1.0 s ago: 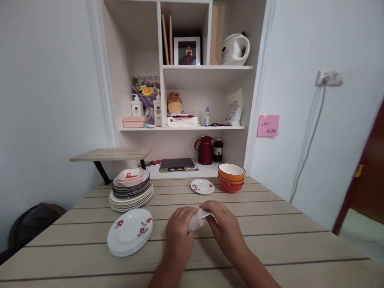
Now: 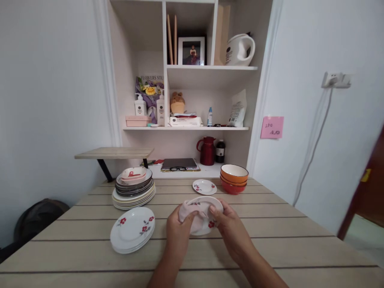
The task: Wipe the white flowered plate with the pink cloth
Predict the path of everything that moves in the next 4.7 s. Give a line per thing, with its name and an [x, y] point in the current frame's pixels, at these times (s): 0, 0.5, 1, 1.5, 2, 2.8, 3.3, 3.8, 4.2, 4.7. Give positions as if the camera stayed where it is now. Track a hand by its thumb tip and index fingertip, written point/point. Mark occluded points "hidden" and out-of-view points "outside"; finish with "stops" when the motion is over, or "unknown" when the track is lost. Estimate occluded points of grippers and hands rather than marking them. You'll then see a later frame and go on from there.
pink cloth: [192, 214] [196, 219] [194, 217] [193, 217] [198, 221] [195, 216] [192, 212] [191, 215] [197, 220] [193, 218]
left hand: [196, 212]/[195, 208] [194, 218]/[199, 213] [197, 213]/[196, 208] [196, 215]/[196, 208] [193, 219]/[200, 213] [197, 221]/[199, 212] [196, 211]/[194, 206] [193, 211]/[192, 207] [194, 219]/[199, 214] [200, 221]/[200, 212]
right hand: [211, 206]/[209, 204] [215, 211]/[207, 208] [214, 206]/[211, 206] [208, 210]/[209, 200] [216, 214]/[205, 206] [209, 212]/[208, 216] [208, 208]/[205, 203] [208, 208]/[208, 199] [214, 212]/[206, 204] [211, 211]/[206, 217]

